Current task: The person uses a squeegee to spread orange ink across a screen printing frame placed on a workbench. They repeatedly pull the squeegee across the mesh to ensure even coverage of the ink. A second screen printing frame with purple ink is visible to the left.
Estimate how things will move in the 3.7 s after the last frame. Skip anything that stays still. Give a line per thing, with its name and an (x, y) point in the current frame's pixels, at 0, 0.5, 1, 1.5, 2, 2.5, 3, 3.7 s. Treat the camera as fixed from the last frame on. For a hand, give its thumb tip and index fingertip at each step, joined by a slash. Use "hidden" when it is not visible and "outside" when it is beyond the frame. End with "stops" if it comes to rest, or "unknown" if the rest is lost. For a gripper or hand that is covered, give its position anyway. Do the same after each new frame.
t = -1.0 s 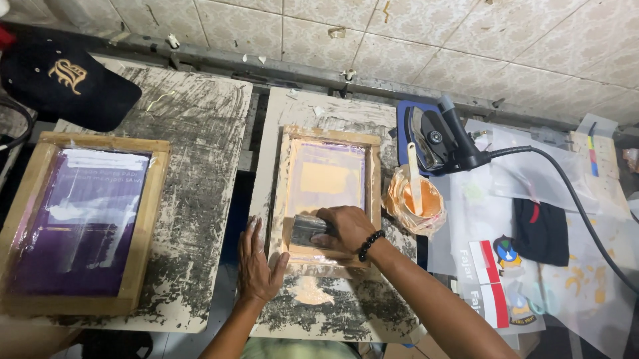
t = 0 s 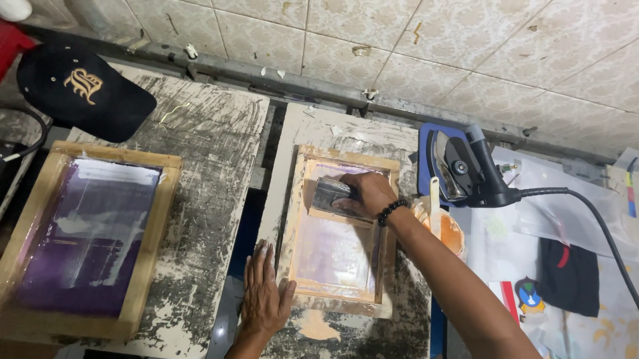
dark grey squeegee: (334, 197) (334, 191) (356, 189) (356, 205) (345, 189) (335, 183) (330, 195) (356, 188)
right hand: (337, 204)/(339, 179) (335, 200)/(340, 179) (368, 193)/(372, 158) (375, 226)/(357, 190) (347, 199)/(368, 202) (349, 191)/(355, 193) (347, 202)/(338, 197) (370, 200)/(368, 196)

